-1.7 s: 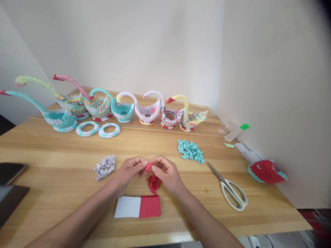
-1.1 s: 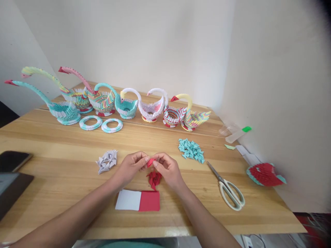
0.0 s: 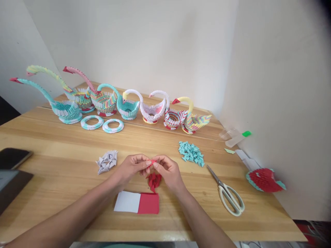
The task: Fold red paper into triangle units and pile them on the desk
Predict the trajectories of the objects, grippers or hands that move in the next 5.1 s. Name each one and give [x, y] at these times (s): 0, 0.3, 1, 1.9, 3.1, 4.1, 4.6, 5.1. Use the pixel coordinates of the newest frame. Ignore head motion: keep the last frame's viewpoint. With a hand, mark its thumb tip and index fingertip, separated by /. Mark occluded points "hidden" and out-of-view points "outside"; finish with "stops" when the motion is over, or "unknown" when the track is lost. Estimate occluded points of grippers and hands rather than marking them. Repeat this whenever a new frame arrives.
left hand: [153, 161]/[149, 167] [151, 164]/[153, 160] [151, 163]/[153, 166] [149, 163]/[151, 167] [152, 159]/[150, 162] [152, 160]/[148, 170] stops

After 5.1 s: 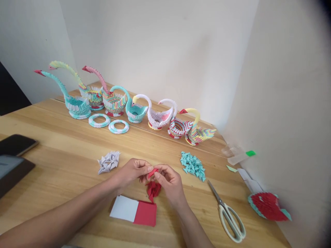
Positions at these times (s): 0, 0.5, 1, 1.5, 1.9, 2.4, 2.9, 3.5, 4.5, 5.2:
left hand: [155, 167]/[150, 177] [158, 169]/[151, 175] [155, 168]/[153, 165] [155, 170]/[154, 171] [153, 169]/[155, 172] [151, 168]/[153, 173] [151, 170]/[154, 174] [154, 168]/[155, 168] [151, 171]/[158, 170] [152, 170]/[156, 171]
right hand: [155, 173]/[153, 170] [155, 171]/[155, 171] [157, 169]/[157, 166] [157, 169]/[157, 167] [157, 169]/[155, 165] [156, 170]/[155, 166] [156, 171]/[154, 166] [158, 170]/[157, 169] [159, 168]/[156, 168] [158, 171]/[157, 179]

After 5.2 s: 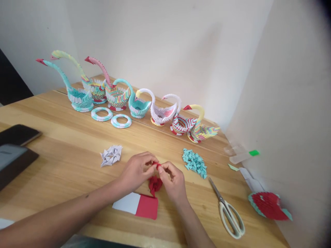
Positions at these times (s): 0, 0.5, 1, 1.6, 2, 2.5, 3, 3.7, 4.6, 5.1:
left hand: [155, 166]/[159, 166] [160, 169]/[155, 164] [155, 166]/[158, 161] [156, 168]/[162, 164] [157, 164]/[159, 152] [158, 168]/[163, 169] [154, 163]/[153, 169] [156, 165]/[156, 171] [156, 167]/[156, 171] [158, 169]/[156, 175]
right hand: [160, 167]/[159, 174] [160, 168]/[157, 168] [161, 166]/[159, 164] [161, 165]/[161, 162] [163, 163]/[164, 163] [162, 166]/[161, 156] [155, 168]/[156, 160] [159, 165]/[159, 167] stops

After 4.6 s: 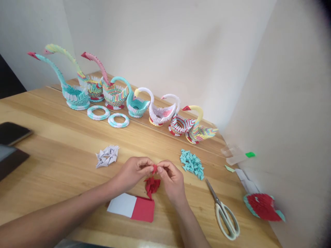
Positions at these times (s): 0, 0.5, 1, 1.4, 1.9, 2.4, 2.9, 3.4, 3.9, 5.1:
white-handled scissors: [219, 205] [219, 205] [219, 205] [219, 205] [219, 205] [219, 205] [219, 205] [219, 205] hidden [171, 202]
left hand: [154, 168]/[153, 173] [155, 170]/[153, 177] [158, 171]/[156, 171] [156, 165]/[153, 169] [155, 170]/[159, 163] [156, 170]/[158, 171] [154, 169]/[153, 174] [158, 168]/[158, 171] [154, 163]/[153, 164] [155, 163]/[154, 164]
right hand: [158, 166]/[156, 168] [159, 167]/[156, 168] [160, 164]/[158, 165] [158, 167]/[155, 167] [161, 167]/[158, 164] [161, 169]/[156, 169] [161, 170]/[157, 170] [157, 170]/[156, 172] [218, 196]/[212, 193] [172, 209]/[167, 196]

